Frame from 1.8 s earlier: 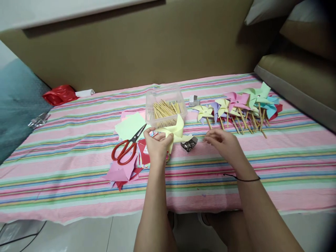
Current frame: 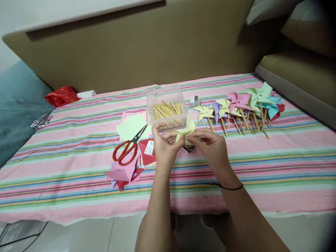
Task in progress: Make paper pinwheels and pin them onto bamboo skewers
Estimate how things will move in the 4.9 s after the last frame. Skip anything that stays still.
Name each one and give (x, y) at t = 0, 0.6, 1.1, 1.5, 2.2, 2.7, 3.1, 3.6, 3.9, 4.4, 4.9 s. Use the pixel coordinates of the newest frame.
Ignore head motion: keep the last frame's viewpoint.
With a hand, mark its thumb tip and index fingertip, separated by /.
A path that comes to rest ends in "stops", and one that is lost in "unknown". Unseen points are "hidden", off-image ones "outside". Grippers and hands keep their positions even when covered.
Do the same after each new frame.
yellow paper pinwheel: (182, 133) (189, 137) (189, 138) (189, 138) (190, 136) (189, 137) (153, 134) (140, 137) (141, 137) (139, 140) (145, 140)
left hand: (186, 137)/(167, 127) (189, 138)/(169, 128) (188, 139)/(169, 128) (189, 140)/(169, 130) (189, 138)/(170, 128) (193, 142)/(175, 129) (153, 132)/(140, 131) (137, 135)/(127, 134) (136, 135)/(128, 135) (133, 138)/(125, 135) (139, 139)/(131, 130)
right hand: (189, 137)/(189, 138) (189, 139)/(203, 119) (189, 140)/(205, 118) (188, 140)/(204, 118) (190, 138)/(205, 117) (189, 140)/(201, 120) (192, 134)/(200, 121) (176, 116)/(176, 121) (168, 113)/(168, 114) (169, 119)/(171, 118) (162, 92)/(160, 92)

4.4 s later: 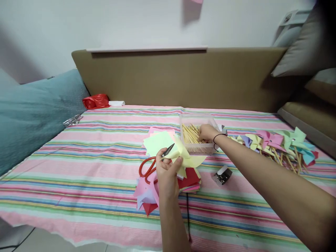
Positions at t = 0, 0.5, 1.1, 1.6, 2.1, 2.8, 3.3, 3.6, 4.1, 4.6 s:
yellow paper pinwheel: (183, 158) (192, 161) (226, 175) (236, 184) (235, 183) (243, 187) (244, 186) (240, 184) (243, 184) (241, 186)
bamboo skewer: hidden (210, 119) (243, 169) (251, 180) (254, 181) (260, 182) (256, 181) stops
left hand: (182, 157)/(166, 150) (192, 159)/(173, 146) (227, 172)/(205, 147) (236, 170)/(211, 145) (238, 174)/(210, 149) (236, 166)/(215, 148) (235, 164)/(217, 151) (234, 163)/(212, 150) (241, 169)/(216, 153) (233, 164)/(216, 151)
right hand: (198, 141)/(201, 140) (207, 117)/(202, 116) (245, 168)/(232, 160) (251, 177)/(239, 175) (251, 179)/(244, 175) (254, 178)/(248, 176) (252, 179)/(245, 177) (253, 180)/(248, 177) (263, 180)/(254, 178) (261, 180)/(254, 179)

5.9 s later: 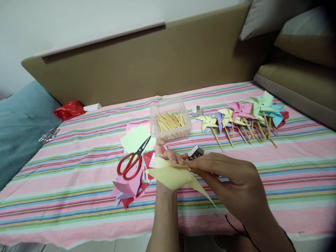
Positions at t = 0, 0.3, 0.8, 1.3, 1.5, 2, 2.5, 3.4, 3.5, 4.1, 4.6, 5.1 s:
yellow paper pinwheel: (180, 176) (179, 177) (184, 170) (173, 144) (175, 144) (182, 135) (186, 134) (181, 136) (181, 136) (182, 135) (182, 136) (203, 118)
metal thumbtack: hidden hidden hidden hidden hidden (182, 135) (186, 134) (181, 136) (181, 136) (182, 136) (183, 136) (203, 118)
bamboo skewer: (189, 168) (190, 169) (191, 164) (188, 157) (188, 158) (196, 151) (198, 153) (196, 152) (196, 152) (196, 152) (195, 153) (213, 132)
left hand: (170, 157)/(164, 145) (168, 159)/(164, 147) (175, 156)/(164, 142) (173, 142)/(158, 140) (174, 142)/(159, 140) (174, 141)/(168, 139) (182, 142)/(175, 138) (173, 140)/(166, 140) (172, 140)/(165, 140) (182, 143)/(169, 140) (186, 143)/(174, 140) (177, 140)/(173, 141)
right hand: (197, 168)/(188, 167) (197, 168)/(186, 167) (194, 166)/(187, 165) (201, 167)/(198, 169) (199, 168)/(198, 171) (205, 163)/(203, 165) (205, 165)/(204, 167) (206, 164)/(206, 166) (206, 164)/(206, 165) (206, 163)/(205, 164) (203, 164)/(202, 165) (212, 144)/(212, 146)

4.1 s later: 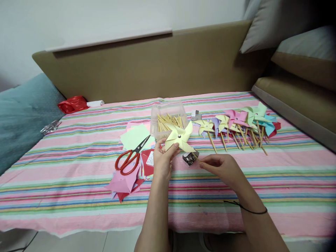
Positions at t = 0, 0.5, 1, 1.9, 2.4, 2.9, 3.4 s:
yellow paper pinwheel: (180, 137) (180, 137) (200, 122) (203, 124) stops
metal thumbtack: (180, 137) (180, 137) (200, 122) (203, 125) stops
bamboo skewer: (192, 153) (190, 153) (209, 136) (209, 137) (208, 143) stops
pack of colored paper with white label: (151, 162) (151, 162) (151, 162) (151, 162) (151, 162) (151, 162) (122, 168)
left hand: (179, 143)/(167, 140) (183, 144)/(172, 140) (175, 140)/(170, 141) (178, 142)/(174, 144) (169, 145)/(166, 145) (161, 146)/(158, 134) (154, 147)/(153, 139)
right hand: (199, 164)/(199, 164) (197, 165)/(195, 166) (207, 147)/(207, 149) (210, 143)/(209, 147) (212, 140)/(210, 140) (166, 125)/(164, 126) (165, 129)/(168, 127)

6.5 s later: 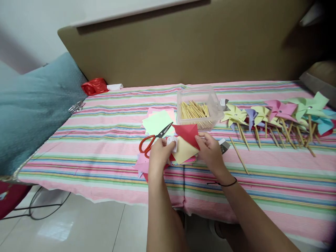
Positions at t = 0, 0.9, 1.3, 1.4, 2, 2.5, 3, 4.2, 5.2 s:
red paper square with diagonal cuts: (187, 135) (225, 139) (224, 133) (225, 134) (226, 139) (224, 138) (220, 138) (219, 136) (219, 139)
pack of colored paper with white label: (177, 149) (186, 144) stops
left hand: (176, 143)/(172, 145) (214, 133)/(216, 134) (222, 132)/(216, 130) (222, 133)/(216, 130) (229, 141)/(215, 131) (223, 135)/(214, 132) (223, 140)/(214, 131) (222, 134)/(213, 130) (217, 132)/(209, 130)
right hand: (196, 136)/(195, 139) (241, 138)/(236, 143) (239, 145)/(234, 141) (241, 145)/(237, 142) (231, 141)/(233, 140) (228, 143)/(230, 144) (233, 135)/(230, 139) (228, 135)/(235, 127) (227, 137)/(235, 126)

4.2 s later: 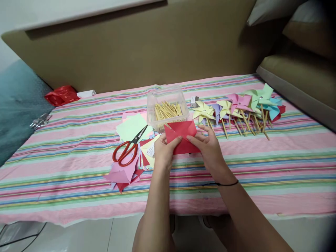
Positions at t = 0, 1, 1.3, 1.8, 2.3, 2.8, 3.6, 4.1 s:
red paper square with diagonal cuts: (182, 137) (183, 140) (184, 153) (186, 153) (186, 152) (184, 152) (185, 144) (183, 144)
left hand: (184, 136)/(179, 131) (179, 134)/(176, 132) (178, 137)/(176, 134) (175, 141)/(182, 143) (186, 146)/(180, 142) (183, 144)/(178, 142) (186, 139)/(171, 128) (184, 138)/(169, 129)
right hand: (189, 135)/(199, 126) (188, 138)/(199, 125) (187, 149)/(192, 130) (187, 148)/(192, 130) (187, 148)/(193, 128) (185, 147)/(191, 127) (188, 138)/(198, 125) (186, 140)/(196, 126)

